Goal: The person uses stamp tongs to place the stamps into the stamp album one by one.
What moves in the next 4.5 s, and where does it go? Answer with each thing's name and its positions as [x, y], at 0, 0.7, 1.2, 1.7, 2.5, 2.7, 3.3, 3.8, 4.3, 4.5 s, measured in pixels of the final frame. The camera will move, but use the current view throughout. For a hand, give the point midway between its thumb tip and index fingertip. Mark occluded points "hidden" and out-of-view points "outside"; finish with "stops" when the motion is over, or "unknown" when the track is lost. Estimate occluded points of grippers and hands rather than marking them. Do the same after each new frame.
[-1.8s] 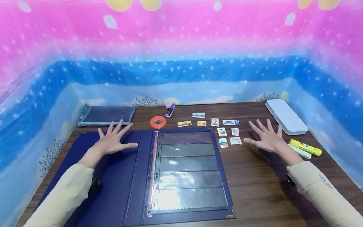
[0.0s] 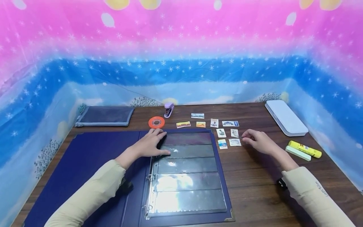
metal stamp tongs: [243, 138] [232, 137] [230, 136] [229, 138] [214, 123] [195, 118] [182, 126] [179, 130] [176, 133] [176, 134]
small blue and white stamp: [222, 144] [222, 144] [222, 144] [222, 144] [204, 128] [186, 120] [174, 129] [171, 136] [170, 140] [170, 141]
left hand: [166, 141] [167, 141] [167, 141] [165, 138] [164, 133] stops
right hand: [237, 137] [229, 134] [226, 134] [225, 135] [211, 121] [193, 117] [181, 124] [177, 129] [175, 132] [175, 133]

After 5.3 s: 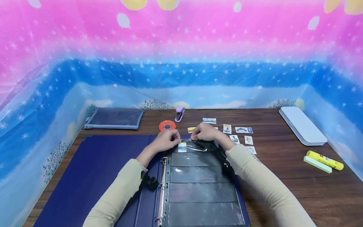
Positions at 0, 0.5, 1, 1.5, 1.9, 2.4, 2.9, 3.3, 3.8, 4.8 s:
metal stamp tongs: [191, 141] [212, 131] [216, 129] [213, 127] [208, 126] [204, 128] [204, 127] [206, 123] [209, 127] [210, 136]
wide yellow and red stamp: [191, 130] [191, 130] [191, 130] [191, 130] [191, 130] [191, 130] [192, 130] [194, 128] [196, 132] [199, 142]
right hand: [189, 137] [209, 129] [212, 127] [209, 125] [205, 125] [201, 126] [201, 125] [203, 122] [207, 126] [207, 133]

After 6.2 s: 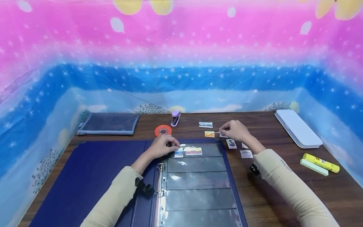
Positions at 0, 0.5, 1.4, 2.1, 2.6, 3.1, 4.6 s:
metal stamp tongs: [218, 132] [218, 131] [216, 132] [215, 140] [215, 142] [216, 144] [237, 134]
small orange stamp: [209, 134] [209, 134] [206, 136] [207, 144] [207, 147] stops
left hand: [176, 146] [176, 146] [180, 145] [193, 145] [194, 144] [194, 145] [177, 160]
right hand: [214, 130] [215, 129] [214, 130] [212, 137] [212, 139] [212, 140] [232, 132]

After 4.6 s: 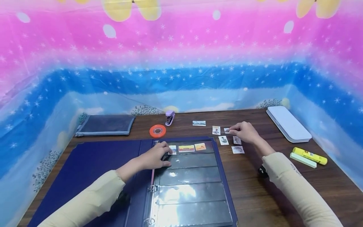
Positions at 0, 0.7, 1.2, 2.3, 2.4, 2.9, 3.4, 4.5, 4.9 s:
metal stamp tongs: [229, 131] [225, 127] [225, 127] [208, 122] [208, 122] [198, 122] [192, 147] [187, 152] [188, 152]
wide pale blue landscape stamp: [199, 123] [199, 123] [199, 123] [199, 123] [198, 124] [185, 126] [181, 152] [176, 157] [177, 157]
right hand: [224, 130] [222, 124] [221, 125] [205, 120] [205, 120] [196, 122] [190, 143] [185, 149] [186, 148]

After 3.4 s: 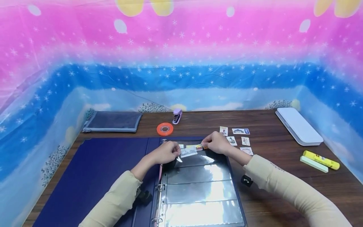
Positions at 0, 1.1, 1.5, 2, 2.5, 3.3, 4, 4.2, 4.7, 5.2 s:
metal stamp tongs: [200, 146] [195, 152] [196, 151] [197, 151] [194, 154] [194, 154] [252, 128] [254, 128] [252, 130] [253, 131]
wide pale blue landscape stamp: [189, 151] [184, 156] [185, 157] [186, 157] [182, 160] stops
right hand: [197, 143] [193, 148] [194, 147] [194, 148] [192, 150] [192, 149] [247, 126] [251, 127] stops

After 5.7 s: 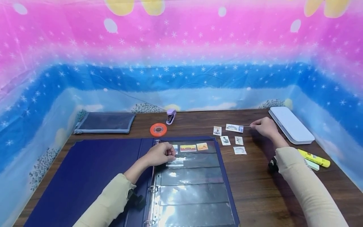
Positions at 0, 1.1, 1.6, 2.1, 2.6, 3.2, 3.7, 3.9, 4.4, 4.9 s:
metal stamp tongs: [248, 127] [211, 141] [211, 149] [211, 153] [211, 154] [216, 148] [233, 139] [240, 136] [246, 135] [247, 137]
wide white and navy stamp: [234, 128] [198, 148] [197, 156] [198, 160] stops
left hand: [172, 156] [179, 155] [179, 155] [180, 155] [179, 155] [180, 155] [174, 169] [174, 172] [174, 174] [174, 171]
right hand: [244, 125] [209, 139] [208, 145] [208, 147] [208, 149] [213, 145] [230, 137] [235, 135] [242, 134] [242, 135]

